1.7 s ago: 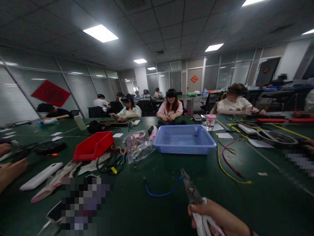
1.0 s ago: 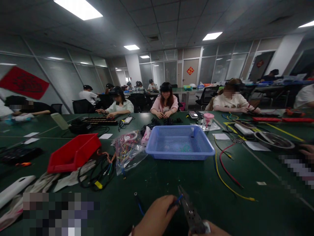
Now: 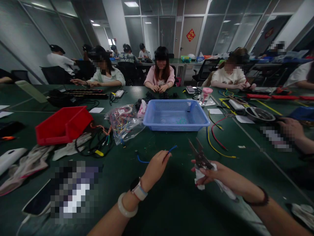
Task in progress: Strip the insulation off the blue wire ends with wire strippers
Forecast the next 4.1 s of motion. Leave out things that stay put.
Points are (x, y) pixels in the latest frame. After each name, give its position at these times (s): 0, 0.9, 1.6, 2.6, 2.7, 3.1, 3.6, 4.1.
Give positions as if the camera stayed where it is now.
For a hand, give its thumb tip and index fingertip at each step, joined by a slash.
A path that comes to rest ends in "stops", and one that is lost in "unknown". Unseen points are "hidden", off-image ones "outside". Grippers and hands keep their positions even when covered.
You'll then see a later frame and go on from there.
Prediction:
short blue wire with ring terminal: (153, 161) (151, 172) (151, 180) (144, 178) stops
wire strippers with tissue-wrapped handles: (202, 162) (202, 162) (195, 162) (205, 154) (205, 153) (204, 154) (206, 155) (201, 154)
left hand: (169, 156)/(172, 157) (176, 163)/(177, 161) (184, 174)/(179, 164) (168, 161)/(173, 159) (170, 163)/(173, 159) (170, 165)/(172, 170) (172, 166)/(171, 168) (172, 165)/(174, 170)
right hand: (199, 169)/(191, 164) (195, 167)/(189, 161) (186, 168)/(181, 162) (196, 157)/(196, 154) (196, 157)/(195, 154) (196, 158)/(195, 156) (196, 158)/(195, 156) (197, 167)/(193, 152)

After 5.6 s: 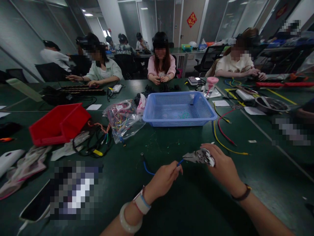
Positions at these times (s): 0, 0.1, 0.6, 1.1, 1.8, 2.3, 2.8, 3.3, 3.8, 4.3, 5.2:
short blue wire with ring terminal: (155, 174) (154, 175) (155, 174) (154, 172) (153, 174) (152, 171) (156, 173) (174, 170) (179, 173) (180, 173) (151, 166)
wire strippers with tissue-wrapped handles: (202, 157) (198, 156) (192, 157) (209, 153) (195, 158) (195, 157) (196, 162) (208, 153) (202, 156) (205, 156) (199, 156)
left hand: (179, 167)/(182, 175) (179, 167)/(182, 175) (180, 168)/(182, 177) (179, 165)/(180, 157) (181, 169)/(182, 166) (179, 170)/(183, 165) (184, 173)/(181, 166) (176, 167)/(178, 173) (181, 175)/(181, 171) (176, 173)/(180, 172) (175, 163)/(178, 163)
right hand: (208, 158)/(201, 149) (208, 157)/(199, 147) (202, 160)/(191, 150) (200, 154)/(194, 148) (189, 166)/(181, 162) (190, 166)/(183, 162) (187, 167)/(179, 163) (200, 156)/(198, 152) (203, 159)/(198, 151) (208, 159)/(201, 148) (205, 160)/(198, 151)

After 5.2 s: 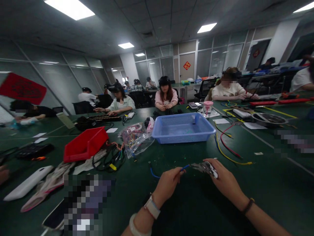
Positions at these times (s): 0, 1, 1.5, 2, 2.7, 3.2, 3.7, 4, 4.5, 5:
wire strippers with tissue-wrapped handles: (206, 168) (198, 162) (197, 168) (198, 172) (200, 171) stops
left hand: (181, 172)/(185, 174) (184, 171)/(187, 176) (180, 180)/(186, 182) (181, 181)/(187, 182) (181, 181)/(186, 184) (184, 178)/(187, 182) (184, 179)/(187, 183) (184, 179)/(186, 184) (184, 180)/(184, 187) (185, 181)/(189, 184)
right hand: (212, 171)/(204, 163) (207, 165)/(199, 150) (207, 170)/(196, 153) (208, 173)/(198, 159) (209, 174)/(198, 158) (207, 174)/(200, 165) (206, 172)/(201, 164) (206, 170)/(201, 164) (206, 171)/(203, 167) (207, 168)/(201, 162)

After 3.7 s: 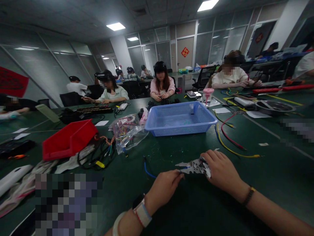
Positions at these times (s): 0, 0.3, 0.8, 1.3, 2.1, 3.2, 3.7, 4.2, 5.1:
short blue wire with ring terminal: (156, 178) (156, 178) (156, 179) (158, 181) (158, 181) (157, 183) (154, 184) (181, 171) (184, 173)
wire strippers with tissue-wrapped handles: (198, 167) (197, 166) (197, 166) (199, 165) (199, 164) (199, 162) (198, 161) (197, 160) (196, 163)
right hand: (206, 166)/(201, 158) (206, 165)/(200, 158) (206, 165)/(202, 161) (207, 162)/(201, 156) (212, 163)/(200, 153) (211, 162)/(199, 152) (210, 162)/(200, 153) (211, 165)/(199, 147) (210, 162)/(200, 154)

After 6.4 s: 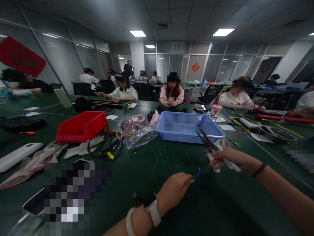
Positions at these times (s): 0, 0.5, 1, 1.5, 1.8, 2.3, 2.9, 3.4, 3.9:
short blue wire with ring terminal: (195, 176) (189, 169) (185, 170) (185, 167) (183, 165) (179, 168) (178, 168) (184, 167) (188, 165)
wire strippers with tissue-wrapped handles: (210, 146) (206, 161) (204, 165) (206, 167) (206, 165) (203, 168) (204, 167) (204, 169) (206, 171)
left hand: (192, 181)/(194, 185) (188, 176)/(191, 178) (185, 172)/(187, 172) (184, 170)/(186, 170) (181, 168)/(182, 168) (181, 169)/(181, 170) (181, 170)/(182, 168) (182, 171)/(184, 171) (185, 169)/(186, 167)
right hand: (210, 152)/(206, 153) (213, 170)/(206, 153) (215, 173)/(205, 156) (217, 173)/(205, 160) (216, 173)/(206, 159) (216, 174)/(206, 162) (217, 170)/(208, 159) (214, 173)/(207, 166) (207, 178)/(211, 187)

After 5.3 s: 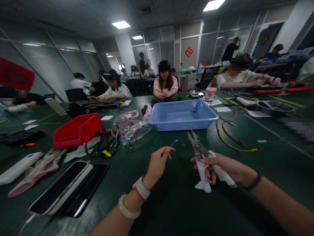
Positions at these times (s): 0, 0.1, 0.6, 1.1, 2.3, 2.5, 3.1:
short blue wire with ring terminal: (172, 145) (173, 145) (171, 146) (180, 154) (180, 159) stops
wire strippers with tissue-wrapped handles: (201, 153) (204, 151) (206, 146) (205, 147) (198, 155) stops
left hand: (170, 148)/(174, 151) (171, 148)/(174, 151) (171, 149)/(173, 154) (178, 156)/(180, 161) (180, 160)/(181, 165) stops
right hand: (201, 161)/(194, 160) (202, 158)/(195, 157) (202, 152)/(197, 151) (212, 152)/(202, 138) (212, 158)/(196, 141) (210, 158)/(196, 145) (207, 159)/(196, 148)

